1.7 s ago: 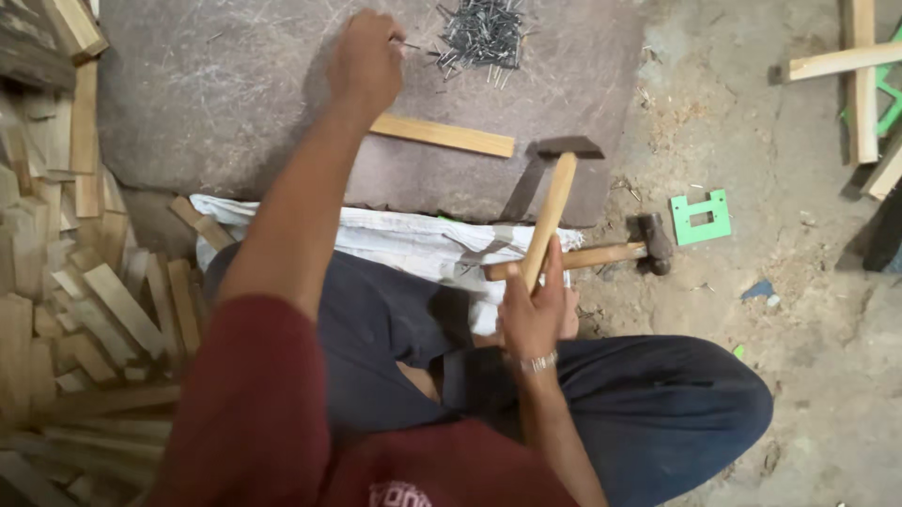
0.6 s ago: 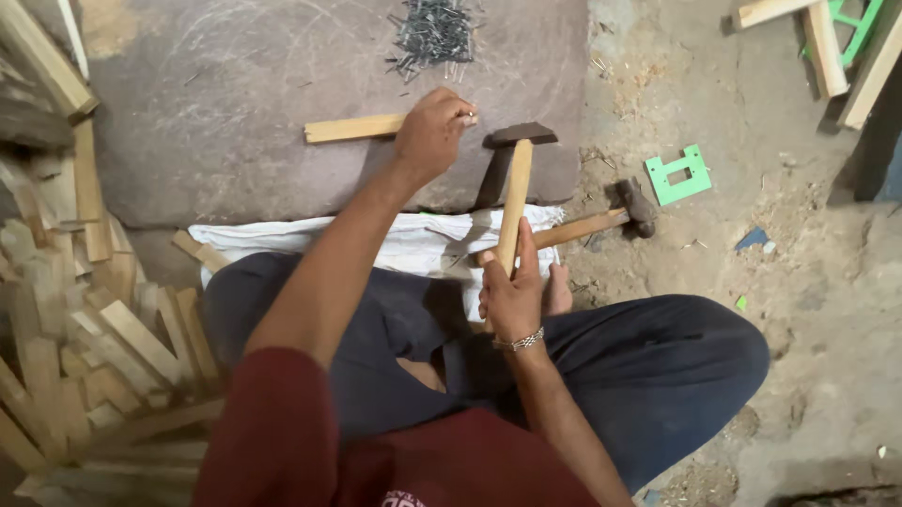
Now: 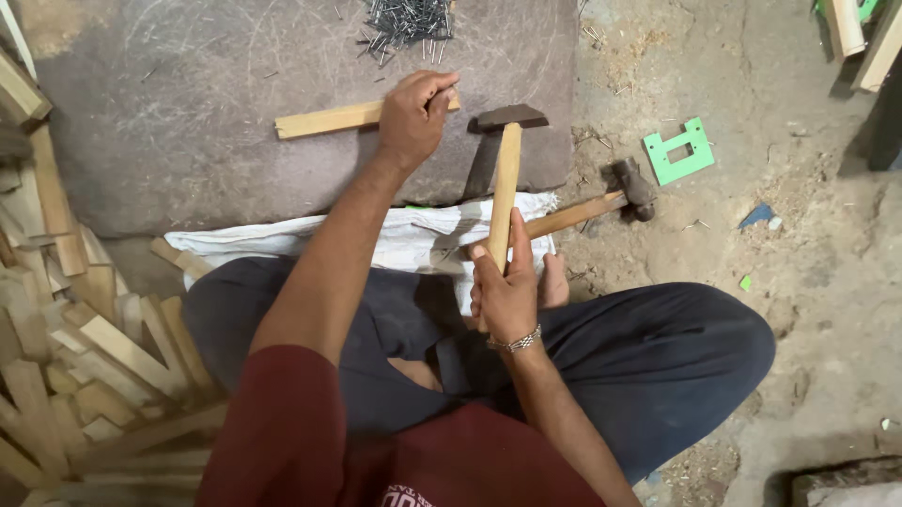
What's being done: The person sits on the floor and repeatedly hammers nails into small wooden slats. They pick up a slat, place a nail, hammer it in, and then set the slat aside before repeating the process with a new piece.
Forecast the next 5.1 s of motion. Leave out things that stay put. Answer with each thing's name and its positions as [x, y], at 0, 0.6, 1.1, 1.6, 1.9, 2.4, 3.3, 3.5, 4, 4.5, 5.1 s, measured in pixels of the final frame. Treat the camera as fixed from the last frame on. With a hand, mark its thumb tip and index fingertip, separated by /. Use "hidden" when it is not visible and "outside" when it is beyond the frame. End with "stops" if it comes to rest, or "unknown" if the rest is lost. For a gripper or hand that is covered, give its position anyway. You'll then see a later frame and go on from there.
hammer with light wooden handle: [503, 197] [481, 146] [499, 136] [502, 224] [501, 212] [499, 212] [487, 212] [491, 213] [494, 214] [498, 211] [475, 207]
pale wooden slat: [368, 114] [349, 118] [358, 117] [363, 127] [393, 79] outside stops
golden-brown wooden slat: hidden hidden hidden hidden hidden hidden [115, 409] [24, 381] [327, 137] [355, 121] [355, 121]
left hand: [450, 93]/[454, 77] [450, 99]/[421, 35] [431, 97]/[409, 31] [422, 116]/[417, 79] [387, 110]/[389, 86] [753, 32]/outside [157, 397]/[149, 378] outside [379, 101]/[384, 89] [381, 60]/[380, 61] [366, 24]/[358, 10]
right hand: [475, 251]/[516, 210] [464, 227]/[494, 174] [473, 223]/[500, 175] [475, 272]/[505, 236] [475, 261]/[508, 223] [484, 248]/[508, 210] [479, 229]/[478, 244] [490, 238]/[483, 234] [486, 238]/[476, 226] [488, 238]/[483, 223] [459, 238]/[460, 233]

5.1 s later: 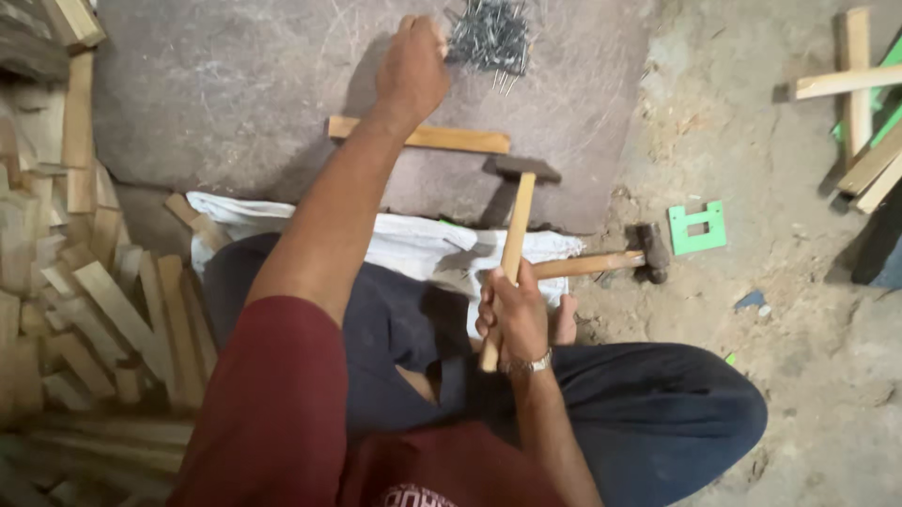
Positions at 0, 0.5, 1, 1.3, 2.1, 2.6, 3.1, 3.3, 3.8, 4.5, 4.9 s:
hammer with light wooden handle: [516, 242] [519, 260] [522, 261] [525, 256] [546, 201] [581, 221] [537, 258] [542, 259] [542, 264] [545, 255] [541, 252]
golden-brown wooden slat: [419, 135] [419, 135] [410, 142] [411, 136] [402, 133] [409, 132] [405, 134] [434, 135] [415, 156] stops
small steel nail: [448, 46] [474, 173] [490, 137] [493, 133] [483, 138] hidden hidden hidden hidden hidden hidden
left hand: [436, 53]/[433, 39] [476, 177]/[488, 164] [489, 139]/[495, 127] [494, 137]/[499, 124] [495, 139]/[485, 82] [482, 139]/[471, 74] [483, 141]/[483, 131] [508, 137]/[508, 106] [367, 147]/[333, 132] [481, 92]/[474, 94] [481, 80]/[465, 74]
right hand: [496, 269]/[496, 264] [503, 282]/[500, 283] [503, 279]/[504, 279] [504, 276]/[505, 276] [514, 260]/[553, 221] [522, 262]/[571, 231] [518, 277]/[563, 237] [515, 282]/[560, 245] stops

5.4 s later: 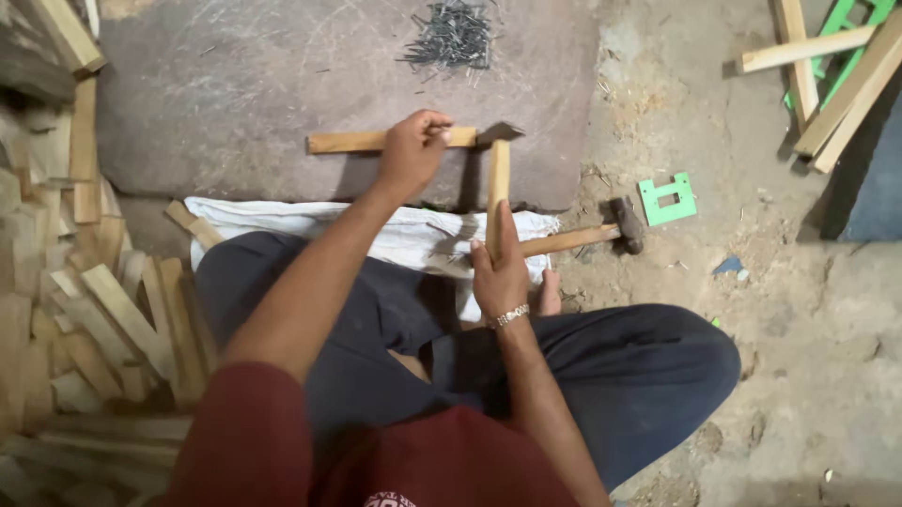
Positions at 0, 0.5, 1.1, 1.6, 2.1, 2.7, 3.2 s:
hammer with light wooden handle: [498, 204] [502, 209] [508, 167] [509, 154] [501, 192] [491, 225] [487, 220]
golden-brown wooden slat: [392, 141] [385, 142] [388, 135] [387, 135] [386, 131] [441, 78] [808, 29]
small steel nail: [441, 131] [459, 125] [455, 125] [452, 124] hidden hidden hidden
left hand: [448, 131]/[449, 122] [462, 127]/[462, 119] [467, 130]/[456, 89] [451, 127]/[435, 74] [450, 129]/[442, 84] [435, 104]/[431, 97] [568, 94]/[564, 70]
right hand: [477, 236]/[507, 191] [477, 244]/[515, 200] [487, 229]/[517, 184] [491, 215]/[518, 165] [484, 233]/[511, 188] [471, 250]/[502, 212] [474, 242]/[487, 216]

